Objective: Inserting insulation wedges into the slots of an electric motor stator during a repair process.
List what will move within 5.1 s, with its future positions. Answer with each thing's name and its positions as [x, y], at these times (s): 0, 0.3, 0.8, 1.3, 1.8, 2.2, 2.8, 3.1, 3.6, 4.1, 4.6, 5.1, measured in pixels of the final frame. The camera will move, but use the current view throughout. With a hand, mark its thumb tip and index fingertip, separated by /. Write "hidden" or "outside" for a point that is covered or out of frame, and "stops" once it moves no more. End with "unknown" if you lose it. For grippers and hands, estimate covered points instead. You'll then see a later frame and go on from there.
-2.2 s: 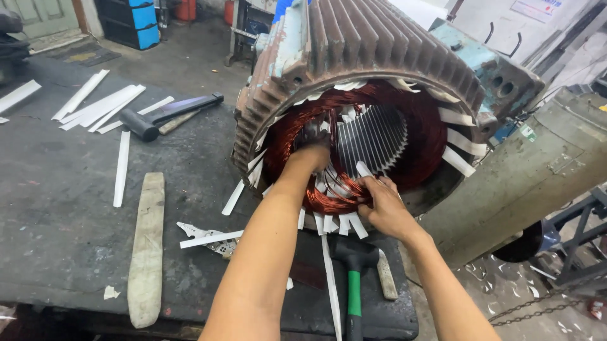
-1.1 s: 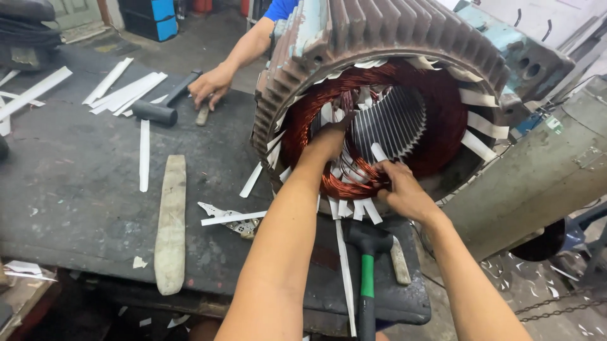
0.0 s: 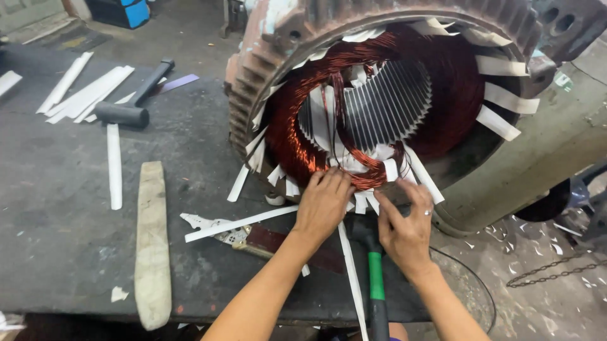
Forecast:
loose copper wire coil bundle: [360, 159] [362, 158] [362, 158] [360, 157] [350, 149] [353, 158] [350, 158] [349, 156] [343, 152] [372, 123] [371, 124] [357, 126]
left hand: [352, 194]/[352, 175] [343, 190]/[349, 179] [338, 191]/[352, 179] [335, 186]/[350, 166] [339, 193]/[356, 173] [347, 185]/[354, 170] [347, 188]/[348, 183] [343, 185]/[346, 177] [338, 183]/[346, 170] [341, 184]/[346, 172] [340, 190]/[347, 173] [343, 191]/[346, 171]
right hand: [382, 204]/[374, 192] [376, 202]/[377, 187] [380, 191]/[385, 184] [367, 183]/[387, 166] [362, 173]/[372, 150] [374, 196]/[371, 184] [363, 199]/[355, 187] [365, 197]/[359, 186] [367, 164]/[362, 150] [356, 138]/[365, 130] [362, 133]/[366, 131] [351, 141]/[357, 134]

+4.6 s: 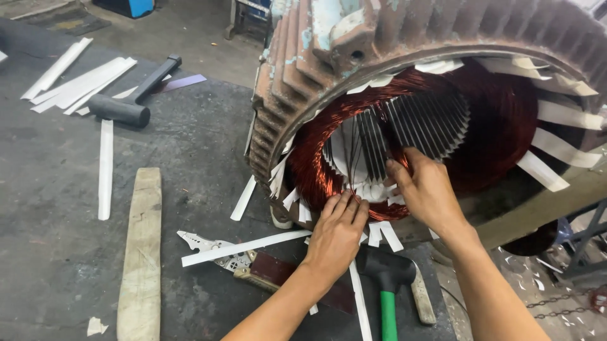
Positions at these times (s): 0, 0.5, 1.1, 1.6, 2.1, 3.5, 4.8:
loose copper wire coil bundle: [398, 152] [383, 153] [384, 155] [386, 157] [373, 166] [416, 145] [413, 144]
right hand: [389, 161]/[391, 158] [376, 168]/[380, 160] [375, 165]/[380, 158] [373, 169]/[374, 163] [374, 178]/[374, 166] [408, 148]/[403, 152] [406, 153]/[400, 147]

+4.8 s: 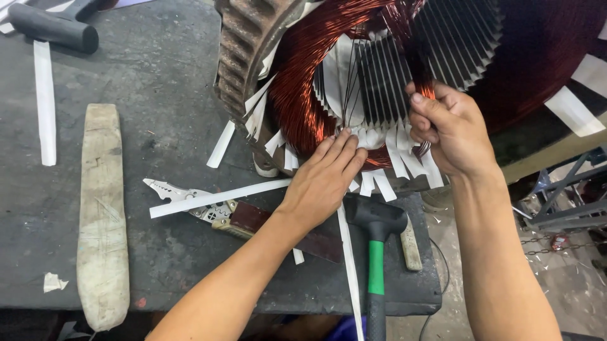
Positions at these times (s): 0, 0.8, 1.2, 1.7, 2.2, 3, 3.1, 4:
loose copper wire coil bundle: [424, 85] [414, 88] [416, 88] [374, 115] [374, 116] [366, 121] [364, 118] [373, 117]
left hand: [345, 172]/[362, 150] [343, 171]/[364, 146] [362, 181]/[366, 143] [365, 166]/[363, 120] [358, 173]/[365, 140] [373, 175]/[367, 145] [377, 172]/[370, 147] [399, 172]/[387, 160]
right hand: [414, 96]/[407, 89] [403, 99]/[399, 94] [406, 99]/[401, 95] [370, 124]/[372, 112] [380, 134]/[372, 127] [380, 99]/[376, 102] [383, 101]/[376, 101] [411, 107]/[393, 115]

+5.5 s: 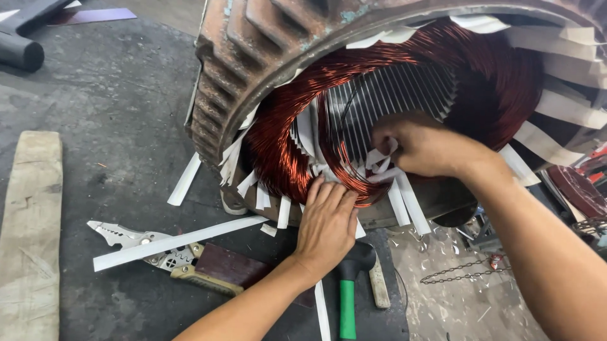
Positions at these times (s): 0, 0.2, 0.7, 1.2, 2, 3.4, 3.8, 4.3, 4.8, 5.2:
loose copper wire coil bundle: [340, 163] [340, 161] [341, 162] [335, 160] [329, 152] [347, 153] [394, 143] [396, 142] [379, 147] [347, 161]
white insulation paper strip: [412, 203] [412, 203] [412, 203] [412, 203] [412, 203] [412, 203] [412, 203] [412, 203] [412, 203] [395, 176]
left hand: [357, 210]/[356, 196] [357, 210]/[358, 194] [357, 208]/[357, 196] [353, 214]/[352, 196] [342, 205]/[341, 191] [350, 210]/[346, 165] [351, 205]/[351, 148] [326, 197]/[346, 150] [334, 193]/[333, 187] [333, 194]/[331, 190]
right hand: [394, 156]/[377, 155] [420, 169]/[383, 165] [414, 185]/[402, 177] [341, 164]/[341, 161] [312, 181]/[334, 160] [363, 122]/[359, 106] [363, 150]/[355, 145] [399, 115]/[364, 143] [432, 135]/[382, 152] [416, 146]/[381, 169]

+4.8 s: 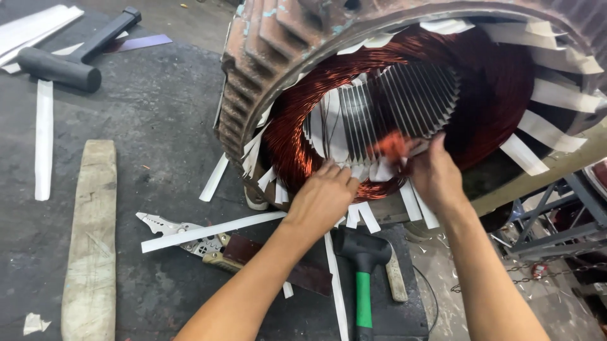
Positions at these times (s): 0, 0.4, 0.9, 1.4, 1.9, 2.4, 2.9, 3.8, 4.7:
loose copper wire coil bundle: [391, 144] [363, 160] [372, 153] [364, 160] [360, 161] [362, 159] [362, 158] [361, 160] [357, 160]
white insulation paper strip: [425, 207] [410, 171] [424, 161] [424, 162] [416, 162] [420, 161] [416, 177] stops
left hand: [351, 191]/[350, 185] [350, 192]/[348, 188] [357, 200]/[346, 187] [365, 201]/[349, 189] [366, 201]/[348, 191] [365, 202]/[349, 191] [360, 191]/[353, 179] stops
right hand: [441, 131]/[394, 150] [427, 141]/[394, 166] [431, 149]/[395, 164] [427, 151]/[394, 167] [431, 152]/[399, 167] [434, 154]/[399, 168] [417, 192]/[428, 168] [393, 179]/[393, 146] [417, 184]/[413, 165]

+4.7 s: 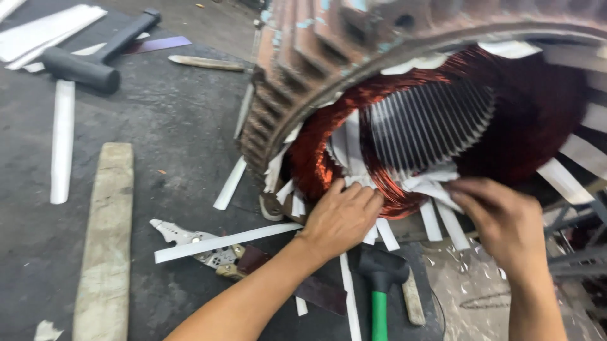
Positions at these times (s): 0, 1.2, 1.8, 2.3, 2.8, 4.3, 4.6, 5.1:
loose copper wire coil bundle: [379, 174] [391, 169] [385, 167] [396, 170] [390, 171] [392, 167] stops
left hand: [379, 206]/[373, 205] [384, 216]/[368, 206] [381, 218]/[367, 208] [378, 212]/[366, 208] [374, 212]/[366, 208] [359, 210]/[364, 210] stops
right hand: [444, 203]/[440, 183] [391, 164]/[400, 124] [392, 161]/[395, 157] [406, 157]/[410, 154] [401, 160]/[405, 156] [430, 189]/[450, 160] [435, 193]/[449, 169] [425, 196]/[436, 175]

